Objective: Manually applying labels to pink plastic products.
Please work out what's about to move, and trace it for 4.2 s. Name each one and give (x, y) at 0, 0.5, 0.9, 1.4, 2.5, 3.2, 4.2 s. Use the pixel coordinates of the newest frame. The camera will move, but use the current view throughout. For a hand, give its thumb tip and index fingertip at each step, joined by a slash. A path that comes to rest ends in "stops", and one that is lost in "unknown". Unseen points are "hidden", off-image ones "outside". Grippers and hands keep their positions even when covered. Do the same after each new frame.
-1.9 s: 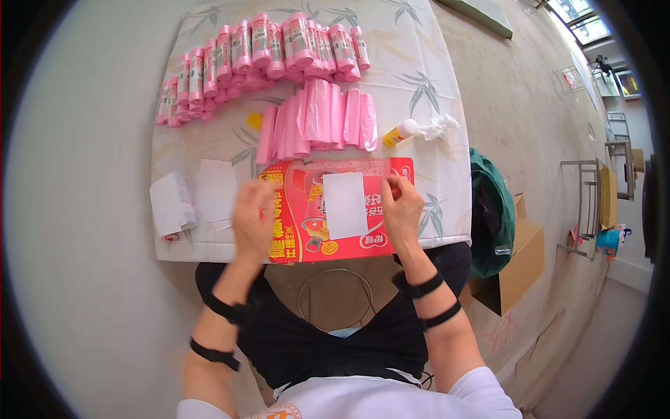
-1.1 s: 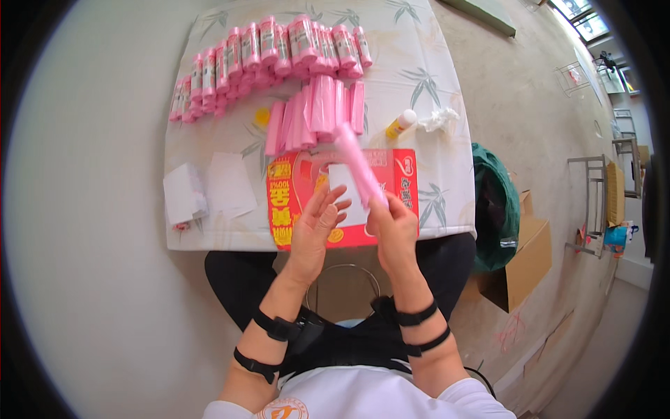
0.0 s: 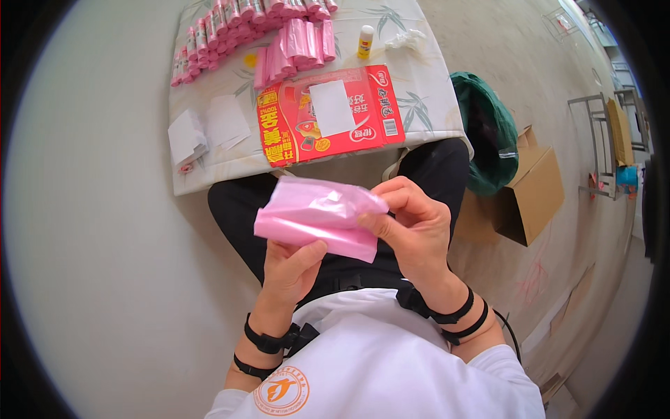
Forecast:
pink plastic bag roll: (316, 228) (333, 231) (334, 229) (334, 234) (327, 204) (334, 210) (341, 220)
left hand: (320, 245)/(310, 201) (336, 242)/(319, 202) (339, 214)/(342, 202) (349, 217)/(350, 203) (330, 187)/(324, 182) (331, 198)/(325, 193) (340, 215)/(333, 202)
right hand: (365, 215)/(367, 207) (387, 191)/(375, 190) (357, 210)/(368, 215) (389, 193)/(397, 196) (360, 221)/(353, 202) (356, 218)/(353, 196) (370, 203)/(365, 199)

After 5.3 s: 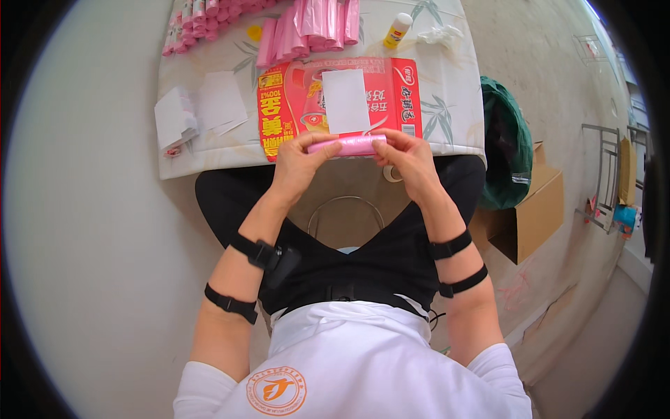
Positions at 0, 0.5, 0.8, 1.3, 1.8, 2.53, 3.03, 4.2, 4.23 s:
pink plastic bag roll: (348, 146) (350, 116) (349, 119) (348, 117) (351, 116) stops
left hand: (338, 147)/(338, 143) (339, 115)/(336, 111) (338, 117)/(330, 110) (334, 122)/(333, 101) (350, 118)/(355, 109) (346, 115)/(348, 111) (348, 117)/(348, 115) stops
right hand: (376, 142)/(373, 134) (368, 114)/(372, 116) (367, 116)/(377, 114) (369, 113)/(378, 112) (367, 111)/(376, 110) (407, 128)/(384, 137) stops

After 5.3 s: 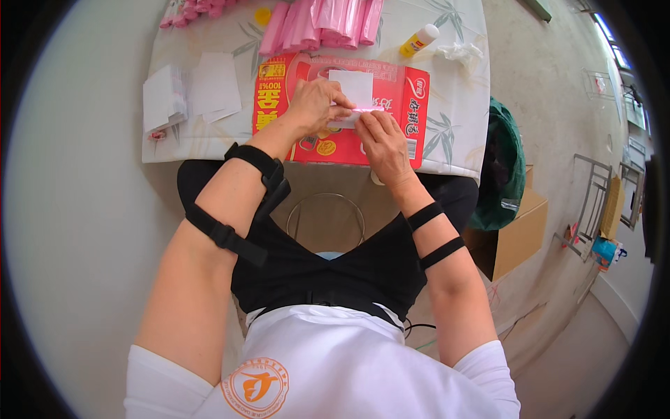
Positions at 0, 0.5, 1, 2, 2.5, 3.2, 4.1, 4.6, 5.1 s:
pink plastic bag roll: (353, 110) (351, 110) (350, 106) (322, 97) (169, 382) (285, 143) (264, 247) (254, 307) (228, 369)
white-backed printed paper label: (353, 94) (353, 94) (350, 91) (331, 77) (203, 275) (294, 127) (276, 203) (280, 242) (265, 299)
left hand: (346, 115)/(350, 108) (345, 106)/(343, 100) (337, 111)/(342, 100) (291, 183)/(289, 94) (245, 396)/(193, 341) (318, 171)/(313, 130) (273, 249)/(325, 210) (226, 300)/(296, 267) outside/(322, 415)
right hand: (364, 137)/(361, 120) (363, 125)/(359, 108) (362, 112)/(359, 104) (390, 147)/(442, 115) (270, 410)/outside (336, 210)/(362, 161) (312, 279)/(326, 262) (341, 402)/(459, 231) (295, 361)/(339, 341)

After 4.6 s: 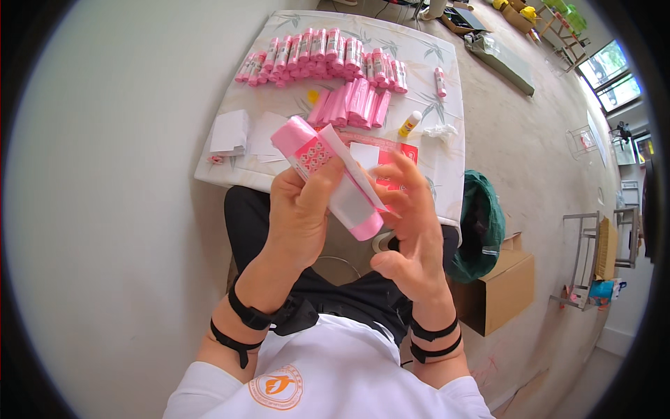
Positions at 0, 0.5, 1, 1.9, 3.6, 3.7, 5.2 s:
pink plastic bag roll: (328, 178) (320, 179) (350, 189) (361, 200) (390, 201) (393, 203) (367, 222)
white-backed printed paper label: (335, 176) (329, 181) (364, 195) (379, 215) (383, 219) (385, 221) (370, 238)
left hand: (327, 158)/(348, 164) (331, 164)/(361, 178) (359, 175)/(390, 151) (366, 180)/(413, 193) (395, 198)/(422, 203) (397, 200)/(423, 207) (327, 218)/(405, 133)
right hand: (361, 247)/(405, 156) (336, 220)/(365, 177) (372, 224)/(365, 189) (376, 250)/(412, 206) (368, 263)/(385, 217) (368, 263)/(386, 219) (384, 268)/(388, 204)

